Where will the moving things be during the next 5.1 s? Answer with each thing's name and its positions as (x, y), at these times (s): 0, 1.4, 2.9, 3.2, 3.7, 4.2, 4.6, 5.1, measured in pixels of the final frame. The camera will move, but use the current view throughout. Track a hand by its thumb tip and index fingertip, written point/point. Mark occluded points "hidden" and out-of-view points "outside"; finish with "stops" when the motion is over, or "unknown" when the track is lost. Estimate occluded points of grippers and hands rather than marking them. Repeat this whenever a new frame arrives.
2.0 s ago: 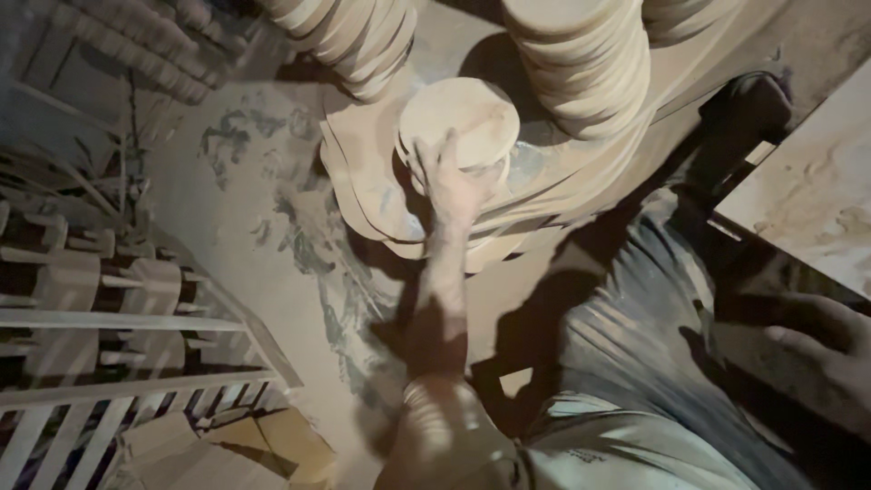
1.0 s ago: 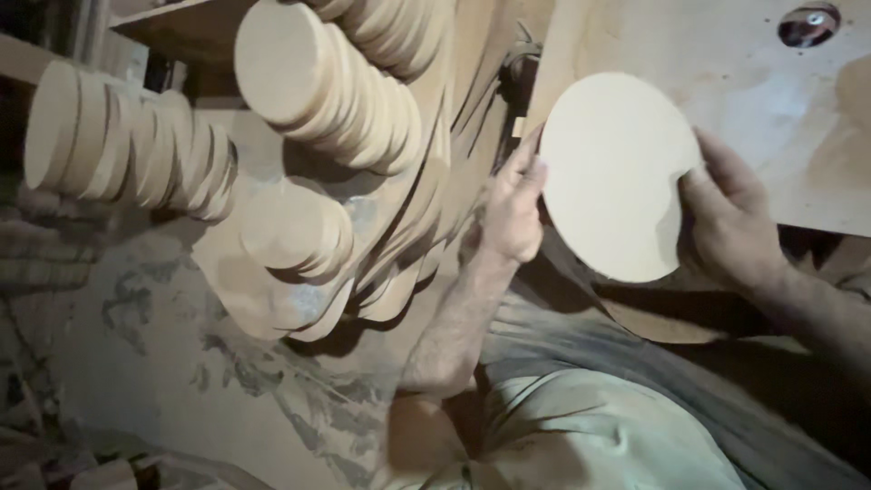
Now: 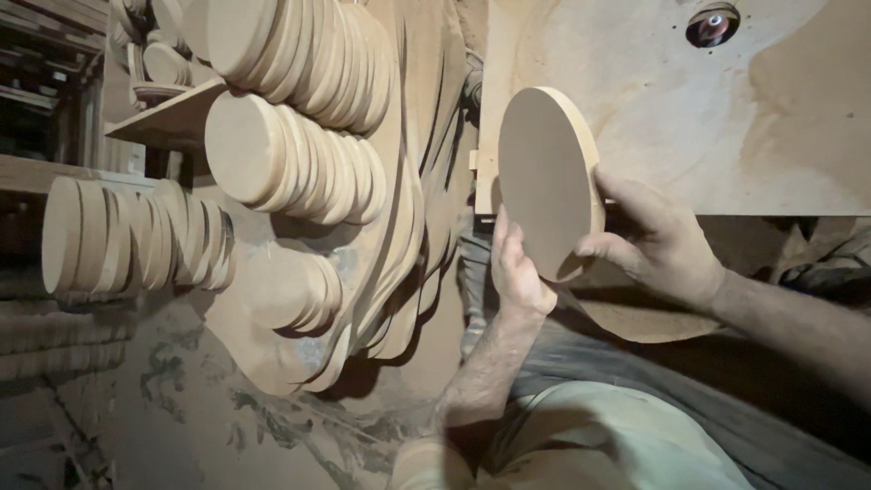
oval wooden disc: (548, 184) (627, 101) (640, 56) (642, 42) (651, 29) (649, 61) (637, 55) (640, 44)
left hand: (516, 215)/(525, 181) (566, 176)/(606, 72) (601, 140)/(618, 29) (607, 111)/(607, 18) (606, 99)/(607, 18) (615, 123)/(624, 32) (602, 119)/(620, 13) (579, 96)/outside
right hand: (585, 252)/(597, 173) (620, 188)/(659, 111) (667, 139)/(672, 97) (619, 126)/(628, 80) (613, 126)/(621, 83) (588, 112)/(605, 88) (603, 47)/(608, 32) (601, 36)/(610, 3)

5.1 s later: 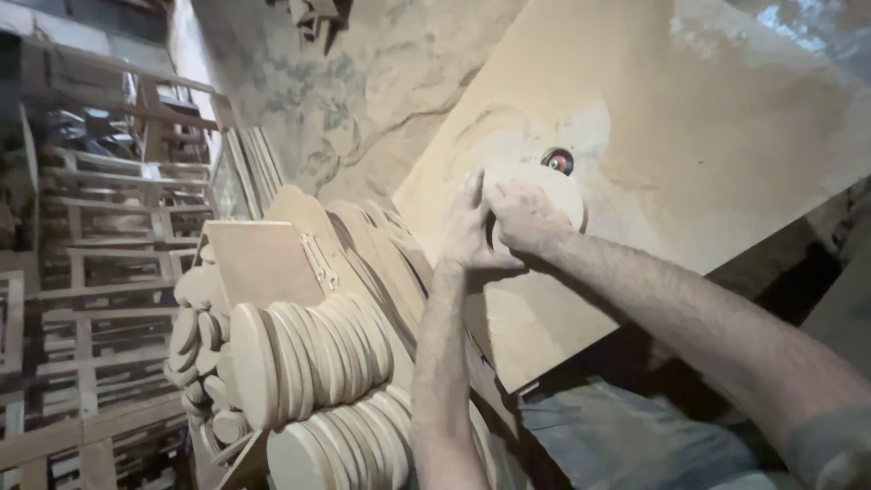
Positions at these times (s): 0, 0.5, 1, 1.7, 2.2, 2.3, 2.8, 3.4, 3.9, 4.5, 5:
oval wooden disc: (533, 207) (518, 210) (508, 203) (529, 214) (542, 215) (539, 211) (525, 198) (528, 217) (517, 209) (506, 190) (496, 171)
left hand: (522, 263)/(497, 181) (544, 258)/(475, 204) (552, 235)/(474, 212) (551, 251)/(491, 227) (572, 278)/(523, 245) (573, 273)/(522, 243) (565, 247)/(507, 222) (566, 255)/(515, 241) (555, 281)/(493, 205) (553, 247)/(488, 195) (541, 216)/(480, 172)
right hand: (504, 221)/(492, 201) (482, 212)/(472, 193) (484, 207)/(477, 192) (492, 200)/(484, 185) (496, 207)/(486, 191) (495, 208)/(485, 191) (488, 192)/(486, 181) (492, 207)/(488, 189) (482, 203)/(474, 191) (469, 193)/(464, 180) (465, 172)/(467, 162)

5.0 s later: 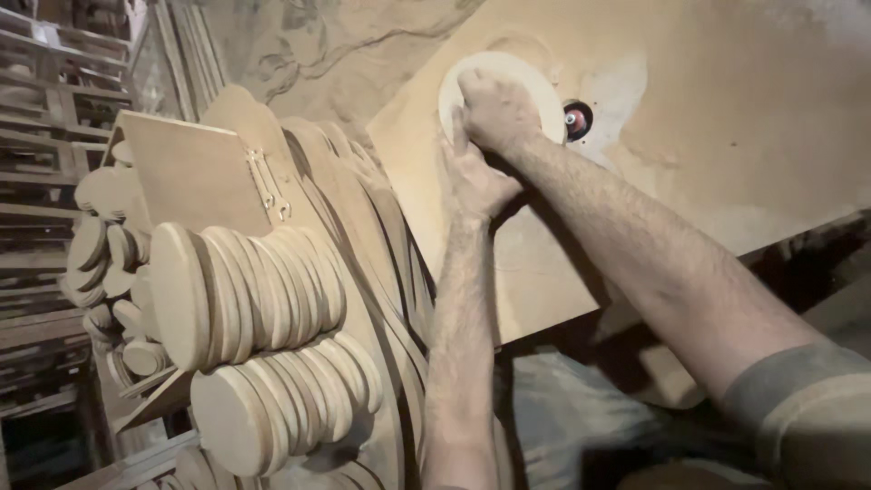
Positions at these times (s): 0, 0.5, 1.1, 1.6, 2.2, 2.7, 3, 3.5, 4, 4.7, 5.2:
oval wooden disc: (501, 109) (527, 160) (534, 155) (518, 155) (514, 156) (525, 159) (538, 166) (539, 181) (523, 172) (521, 197) (517, 152)
left hand: (543, 168)/(484, 107) (568, 207)/(522, 152) (506, 217)/(491, 116) (528, 216)/(480, 141) (542, 202)/(483, 175) (535, 211)/(501, 186) (540, 219)/(500, 193) (563, 248)/(521, 199) (552, 227)/(517, 196) (530, 268)/(493, 197) (548, 215)/(499, 179)
right hand: (463, 104)/(467, 93) (494, 144)/(492, 131) (483, 142)/(479, 134) (465, 155)/(464, 139) (465, 148)/(462, 140) (483, 157)/(486, 148) (483, 149)/(481, 134) (480, 157)/(474, 140) (478, 147)/(476, 136) (486, 157)/(484, 144) (467, 125)/(469, 114)

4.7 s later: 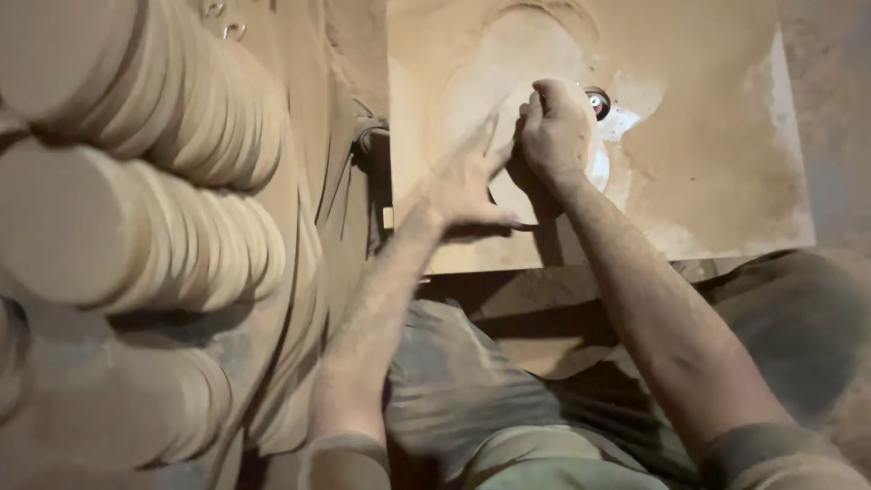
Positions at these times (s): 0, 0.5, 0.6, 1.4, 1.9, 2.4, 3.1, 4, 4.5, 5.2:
oval wooden disc: (547, 152) (557, 112) (556, 104) (560, 156) (556, 117) (556, 78) (558, 167) (560, 83) (552, 121) (555, 127)
left hand: (522, 221)/(520, 138) (550, 184)/(523, 128) (546, 173)/(523, 114) (538, 204)/(527, 131) (527, 165)/(526, 64) (531, 147)/(509, 100) (509, 232)/(516, 168) (540, 151)/(537, 133) (517, 53)/(522, 29) (489, 82)/(488, 59)
right hand: (537, 96)/(539, 84) (533, 55)/(536, 47) (532, 45)/(535, 45) (548, 97)/(554, 85) (517, 67)/(515, 48) (525, 38)/(527, 24) (516, 109)/(520, 86) (534, 40)/(536, 32) (533, 72)/(538, 59) (515, 47)/(518, 31)

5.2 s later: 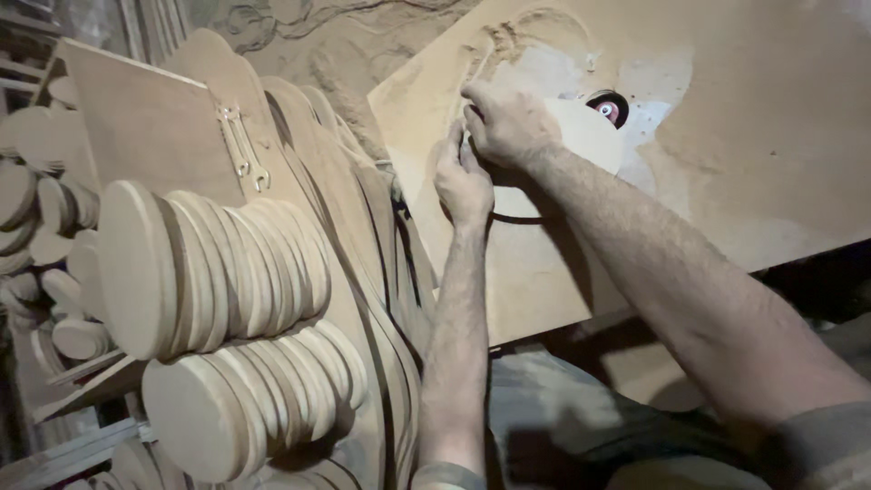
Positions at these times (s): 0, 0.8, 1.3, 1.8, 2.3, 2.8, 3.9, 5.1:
oval wooden disc: (547, 155) (568, 176) (551, 164) (523, 123) (550, 203) (596, 325) (181, 489) (200, 478)
left hand: (464, 144)/(456, 122) (489, 153)/(484, 139) (485, 134)/(487, 111) (517, 195)/(491, 167) (625, 315)/(571, 271) (597, 347)/(558, 316) (255, 448)/(208, 470) (341, 465)/outside
right hand: (469, 109)/(466, 91) (503, 130)/(505, 116) (485, 136)/(487, 125) (455, 103)/(458, 93) (458, 190)/(453, 176) (540, 263)/(531, 248) (636, 328)/(629, 302) (690, 278)/(665, 246)

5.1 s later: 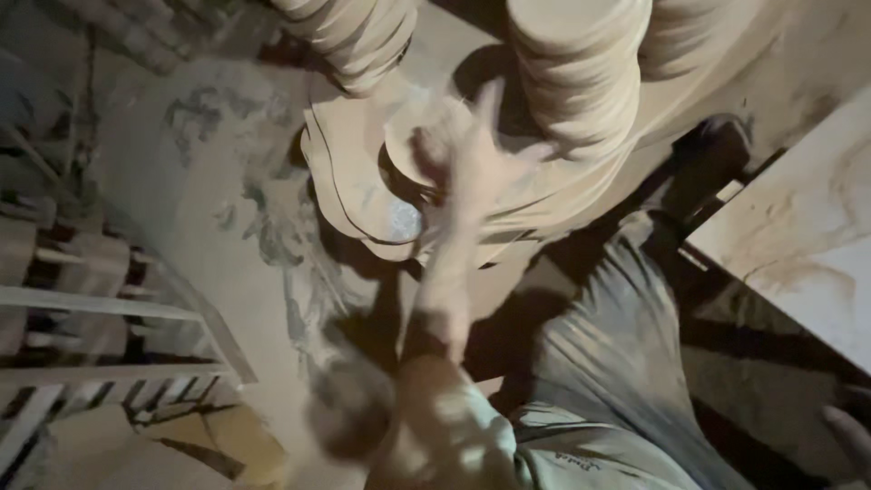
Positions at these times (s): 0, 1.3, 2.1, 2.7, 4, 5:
oval wooden disc: (433, 136) (491, 193) (856, 361) (821, 320) outside outside
left hand: (551, 148)/(490, 73) (427, 166)/(425, 135) (862, 468)/outside (778, 292)/(785, 257) (804, 273)/outside (831, 298)/outside
right hand: (814, 406)/(829, 376) (733, 383)/(759, 331) (822, 381)/(785, 350) (858, 361)/(846, 339) (805, 337)/outside outside

